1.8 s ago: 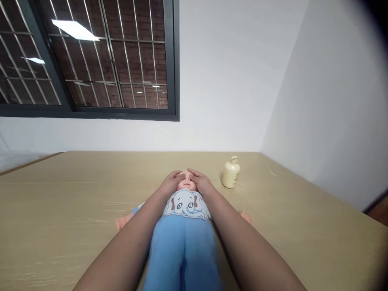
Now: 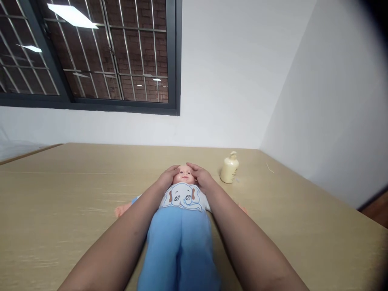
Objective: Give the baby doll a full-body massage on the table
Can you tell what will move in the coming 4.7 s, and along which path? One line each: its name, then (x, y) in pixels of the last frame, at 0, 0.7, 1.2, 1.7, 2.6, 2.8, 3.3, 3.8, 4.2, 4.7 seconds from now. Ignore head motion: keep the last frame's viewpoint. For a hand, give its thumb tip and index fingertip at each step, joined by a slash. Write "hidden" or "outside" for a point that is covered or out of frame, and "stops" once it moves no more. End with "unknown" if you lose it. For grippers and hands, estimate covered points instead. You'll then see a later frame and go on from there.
left hand: (182, 168)/(183, 168) (183, 169)/(185, 169) (185, 170)/(183, 170) (182, 169)/(183, 168) (184, 169)/(183, 170) (184, 168)/(183, 170) (183, 179)/(184, 166) (183, 178)/(180, 166) (178, 174)/(177, 167) (182, 178)/(178, 166)
right hand: (189, 171)/(187, 164) (189, 170)/(188, 164) (186, 170)/(187, 165) (188, 172)/(188, 164) (186, 170)/(187, 165) (186, 169)/(187, 165) (189, 181)/(188, 164) (184, 180)/(190, 163) (190, 172)/(189, 164) (186, 178)/(188, 163)

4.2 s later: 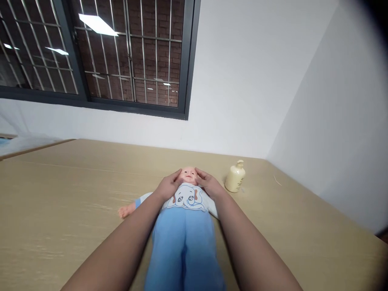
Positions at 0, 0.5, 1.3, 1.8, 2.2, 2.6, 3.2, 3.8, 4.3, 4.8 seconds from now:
right hand: (196, 177)/(195, 168) (191, 183)/(194, 168) (191, 183)/(193, 168) (191, 183)/(194, 167) (193, 182)/(193, 168) (191, 182)/(193, 168) (194, 177)/(193, 168) (194, 180)/(193, 169) (191, 184)/(191, 170) (201, 169)/(199, 166)

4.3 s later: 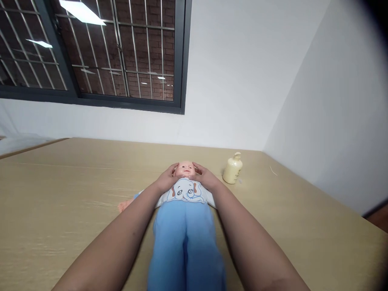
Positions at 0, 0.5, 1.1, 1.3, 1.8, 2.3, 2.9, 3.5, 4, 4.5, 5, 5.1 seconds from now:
left hand: (184, 176)/(179, 164) (179, 166)/(180, 165) (224, 146)/(226, 153) (228, 144)/(231, 151) (220, 145)/(226, 149) (174, 143)/(186, 147) (169, 140)/(181, 142) (166, 140)/(180, 142) (160, 139)/(172, 141) (164, 139)/(180, 142) stops
right hand: (189, 178)/(188, 164) (199, 162)/(196, 159) (239, 161)/(234, 149) (237, 160)/(233, 151) (236, 156)/(233, 148) (176, 171)/(178, 163) (168, 176)/(171, 149) (161, 188)/(165, 151) (160, 192)/(162, 160) (166, 178)/(172, 151) (159, 186)/(166, 151) (163, 181)/(170, 151)

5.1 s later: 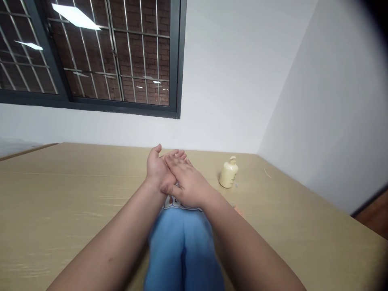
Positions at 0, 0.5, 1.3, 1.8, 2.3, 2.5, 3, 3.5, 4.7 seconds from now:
left hand: (160, 145)/(179, 148) (152, 143)/(168, 143) (157, 145)/(176, 148) (175, 168)/(178, 168) (173, 191)/(176, 185) (175, 194)/(177, 187) (184, 226)/(197, 216) (181, 198)/(186, 187) (176, 198)/(181, 185)
right hand: (158, 189)/(166, 157) (148, 208)/(156, 162) (148, 204)/(160, 162) (179, 183)/(179, 165) (178, 259)/(164, 226) (180, 229)/(175, 198) (197, 195)/(192, 189) (195, 197)/(192, 190) (194, 191)/(190, 187)

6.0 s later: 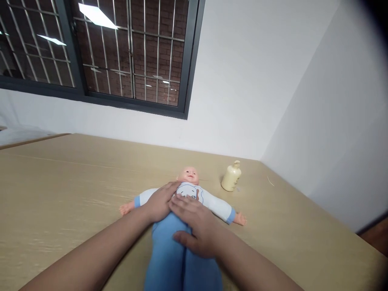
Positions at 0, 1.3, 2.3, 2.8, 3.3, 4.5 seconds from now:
baby doll in blue and white outfit: (184, 220) (186, 219) (187, 219) (187, 210) (187, 203) (187, 198)
left hand: (181, 195)/(185, 183) (181, 191)/(185, 184) (163, 203)/(176, 190) (149, 197)/(146, 193) (148, 186)/(141, 192) (143, 190)/(140, 191)
right hand: (176, 238)/(170, 206) (198, 194)/(194, 189) (206, 209)/(199, 191) (223, 206)/(224, 201) (222, 197)/(227, 197) (227, 195)/(228, 195)

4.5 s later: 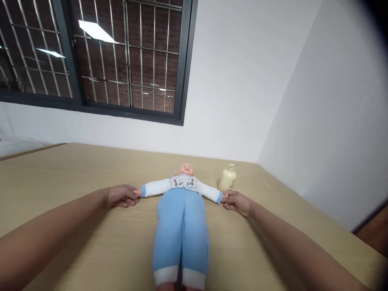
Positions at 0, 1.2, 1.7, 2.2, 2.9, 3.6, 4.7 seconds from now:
left hand: (141, 197)/(138, 198) (145, 191)/(138, 198) (144, 192)/(142, 196) (144, 189)/(140, 197) (144, 192)/(139, 197) (144, 197)/(141, 195) (145, 191)/(139, 197)

